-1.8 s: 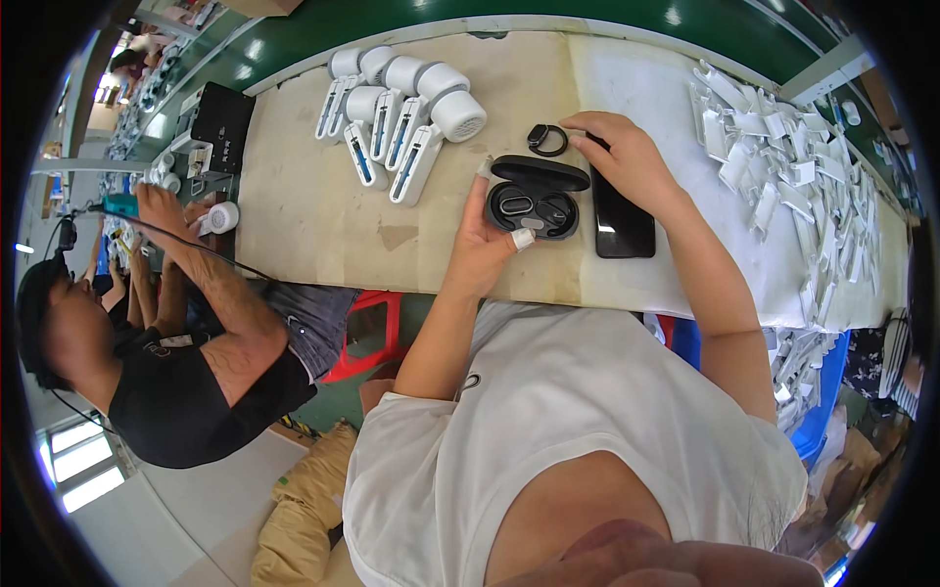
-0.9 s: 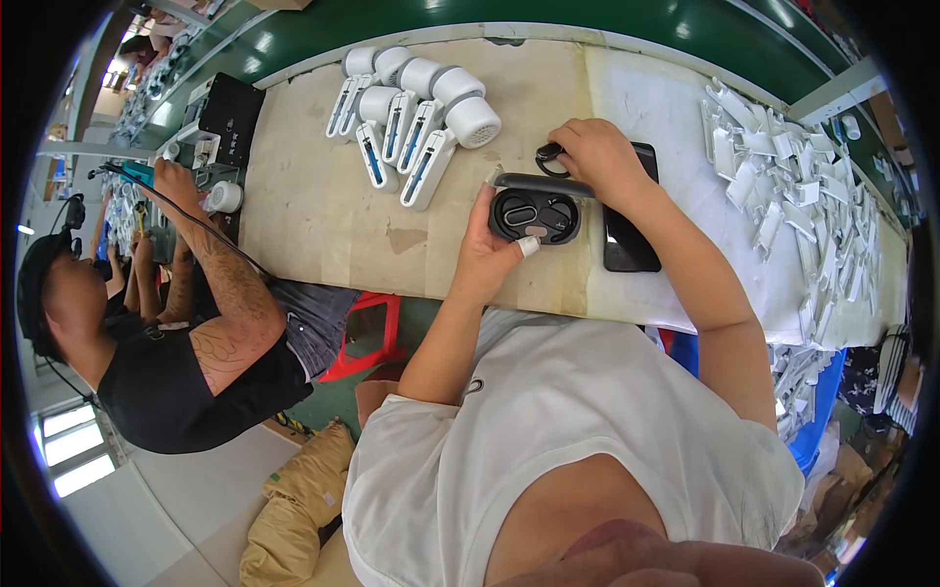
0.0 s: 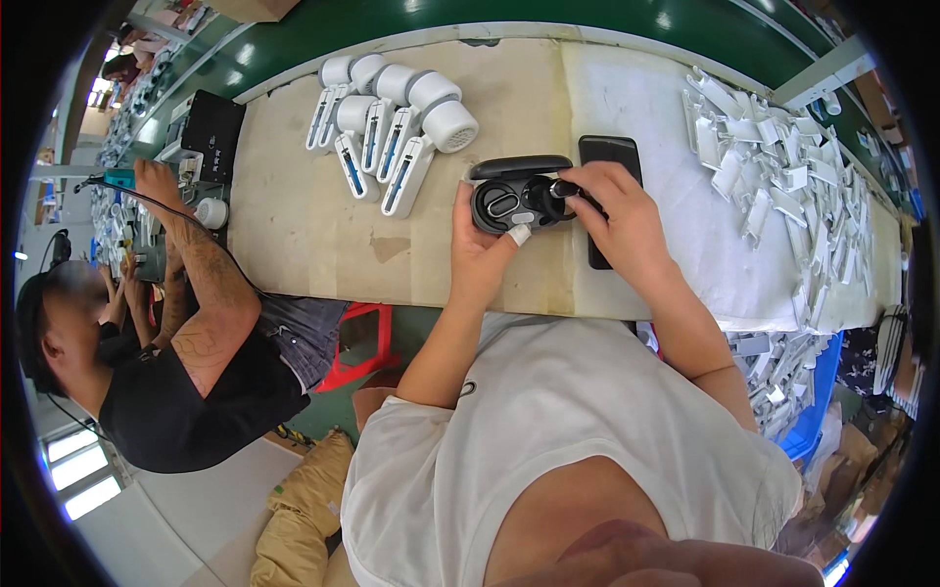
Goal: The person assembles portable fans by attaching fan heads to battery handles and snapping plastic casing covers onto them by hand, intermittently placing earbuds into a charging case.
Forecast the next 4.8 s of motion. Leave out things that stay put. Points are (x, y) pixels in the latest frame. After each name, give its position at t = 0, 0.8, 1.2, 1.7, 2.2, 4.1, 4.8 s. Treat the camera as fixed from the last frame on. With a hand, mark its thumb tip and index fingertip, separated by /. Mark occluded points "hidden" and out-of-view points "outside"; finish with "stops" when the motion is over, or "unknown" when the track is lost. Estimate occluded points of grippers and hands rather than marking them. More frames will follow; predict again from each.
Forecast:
black ear-hook earbud: (561, 192) (560, 198) (554, 189) (549, 197) (572, 194) (543, 201) (541, 210)
right hand: (575, 203)/(569, 176) (561, 214)/(569, 181) (567, 205)/(570, 174) (553, 209)/(548, 184) (578, 218)/(576, 182) (555, 222)/(556, 192) (548, 229)/(549, 194)

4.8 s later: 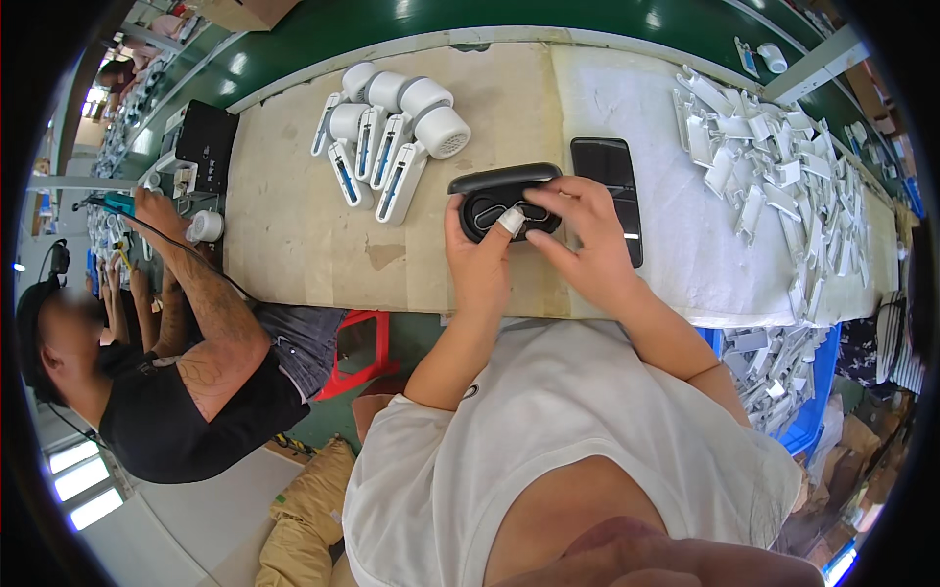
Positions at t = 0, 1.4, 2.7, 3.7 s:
black ear-hook earbud: (535, 213) (537, 210) (603, 176) (692, 192)
left hand: (514, 215)/(472, 183) (530, 222)/(487, 169) (508, 203)/(490, 173) unknown
right hand: (542, 232)/(542, 197) (541, 225)/(540, 199) (617, 181)/(606, 145) (700, 201)/(687, 178)

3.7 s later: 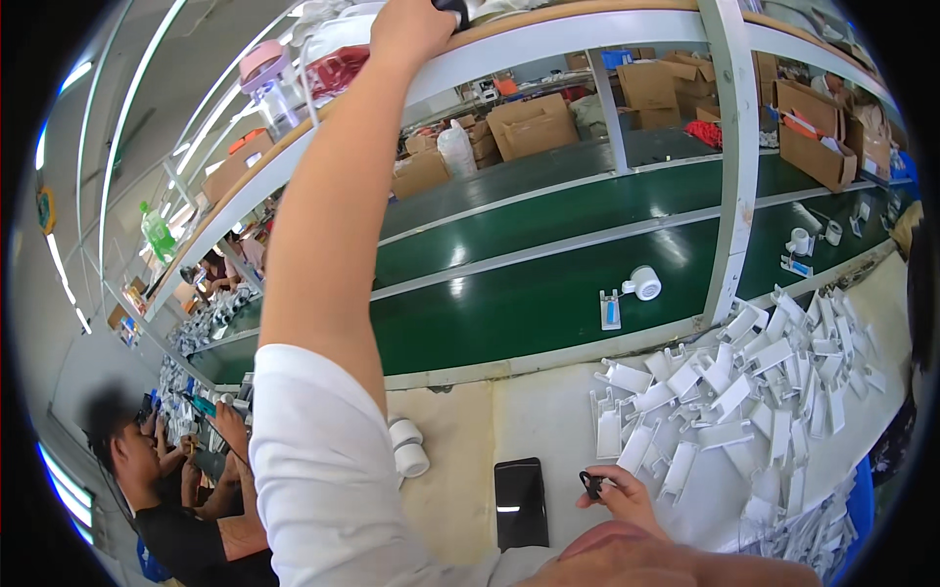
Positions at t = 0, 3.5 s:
left hand: (446, 19)/outside (513, 568)/(526, 562)

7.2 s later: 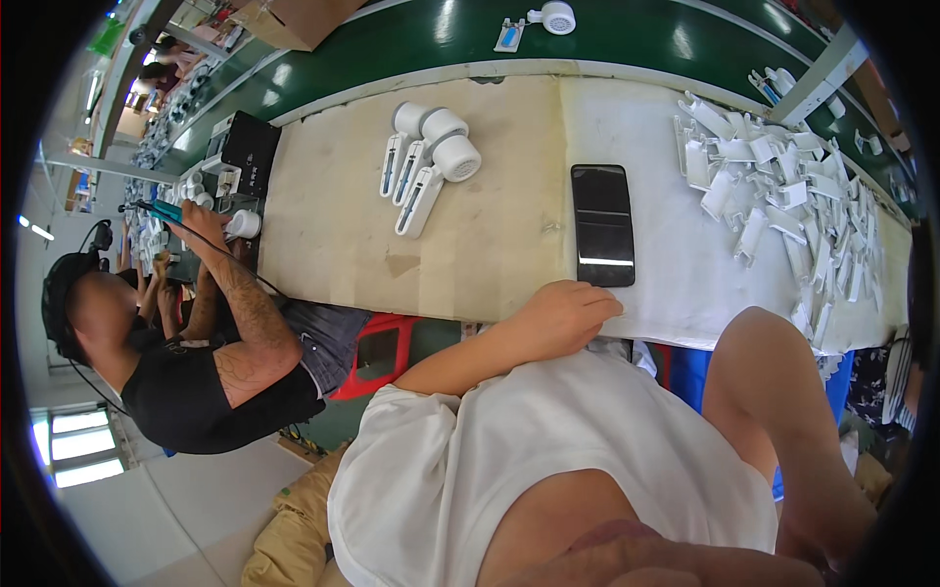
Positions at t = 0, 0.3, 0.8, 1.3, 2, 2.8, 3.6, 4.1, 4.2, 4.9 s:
white round fan head: (557, 18) (557, 18) (557, 18) (557, 18) (496, 18) (591, 124) (580, 147) (587, 175) (588, 166) (614, 196)
white fan handle with blue battery: (510, 35) (510, 35) (510, 35) (510, 35) (510, 35) (511, 184) (506, 170) (546, 199) (551, 198) (553, 212)
left hand: (598, 320)/(617, 311) (597, 323)/(616, 314) (595, 328)/(614, 318) (597, 293)/(617, 283) (545, 183)/(550, 161) (538, 158)/(571, 162) (554, 184)/(553, 176) (576, 214)/(571, 196) (573, 197)/(576, 199) (581, 196)/(585, 208)

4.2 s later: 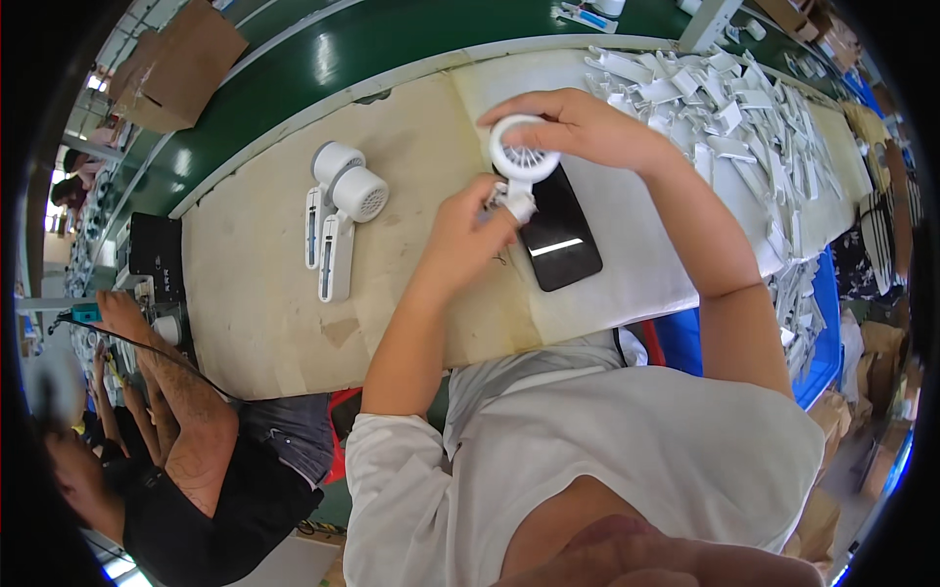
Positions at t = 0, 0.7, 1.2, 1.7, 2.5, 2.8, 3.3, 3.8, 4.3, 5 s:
white round fan head: (524, 148) (573, 173) (577, 165) (563, 187) (473, 123) (450, 138) (400, 151) (388, 161) (352, 179) (423, 140)
white fan handle with blue battery: (496, 201) (514, 213) (486, 212) (509, 225) (502, 224) (518, 203) (473, 162) (456, 162) (445, 170) (421, 242)
white plastic handle cover: hidden hidden hidden hidden hidden (697, 102) (496, 164) (479, 163) (460, 176) (431, 243)
left hand: (508, 195)/(511, 196) (516, 191)/(523, 203) (525, 209)/(527, 198) (535, 228)/(526, 204) (480, 173)/(506, 163) (483, 172)/(494, 152) (437, 165)/(446, 140) (425, 171)/(435, 144) (416, 171)/(413, 146) (413, 196)/(406, 170)
right hand: (517, 136)/(496, 122) (577, 204)/(550, 130) (601, 180)/(568, 170) (586, 202)/(549, 142) (657, 136)/(677, 99) (679, 115)/(695, 86) (505, 190)/(485, 121) (487, 186)/(464, 121) (470, 193)/(469, 144) (487, 230)/(489, 203)

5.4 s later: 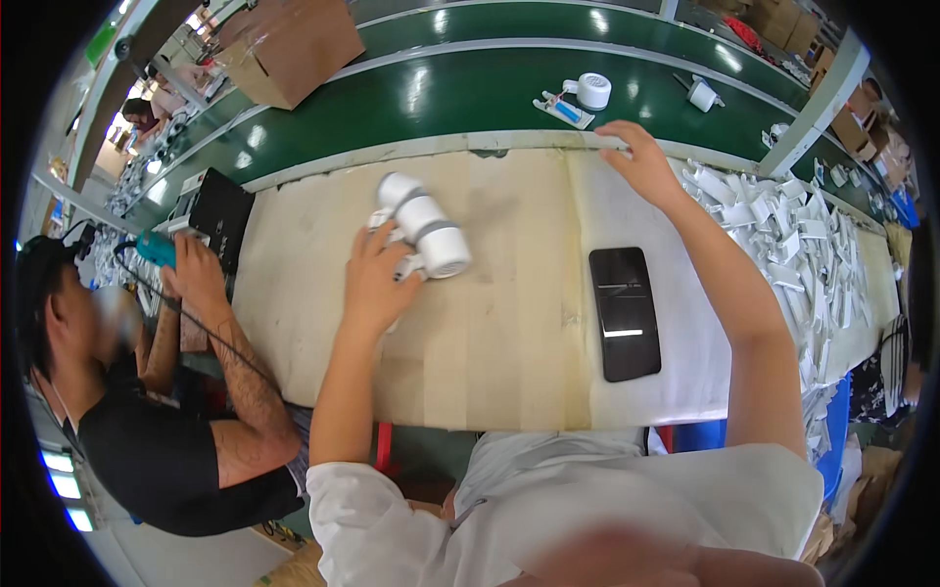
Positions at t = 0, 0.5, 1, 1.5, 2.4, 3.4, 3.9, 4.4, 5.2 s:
white round fan head: (444, 249) (314, 236) stops
white fan handle with blue battery: (407, 270) (304, 288) stops
white plastic handle cover: (445, 303) (363, 294) (309, 288) stops
white round fan head: (592, 91) (575, 89) (595, 177) (639, 240) (648, 279) (570, 206) (527, 219) (542, 239) (383, 196)
white fan handle with blue battery: (564, 110) (564, 110) (551, 236) (546, 288) (571, 284) (560, 289) (576, 247) (570, 255) (369, 233)
white plastic handle cover: hidden hidden hidden hidden hidden (695, 205) (622, 263) (595, 271) hidden
white portable fan: (416, 223) (285, 253) stops
white portable fan: (392, 200) (269, 249) stops
left hand: (409, 278)/(404, 256) (342, 260)/(321, 219) (516, 202)/(532, 186) (559, 248)/(569, 244) (589, 305)/(583, 288) (568, 246)/(582, 242) (553, 241)/(561, 223) (574, 260)/(564, 234) (379, 248)/(363, 226)
right hand: (606, 155)/(599, 129) (574, 106)/(572, 68) (583, 204)/(590, 136) (646, 256)/(636, 223) (646, 297)/(632, 244) (694, 219)/(712, 194) (613, 282)/(617, 224) (594, 284)/(613, 222) (583, 193)/(578, 168)

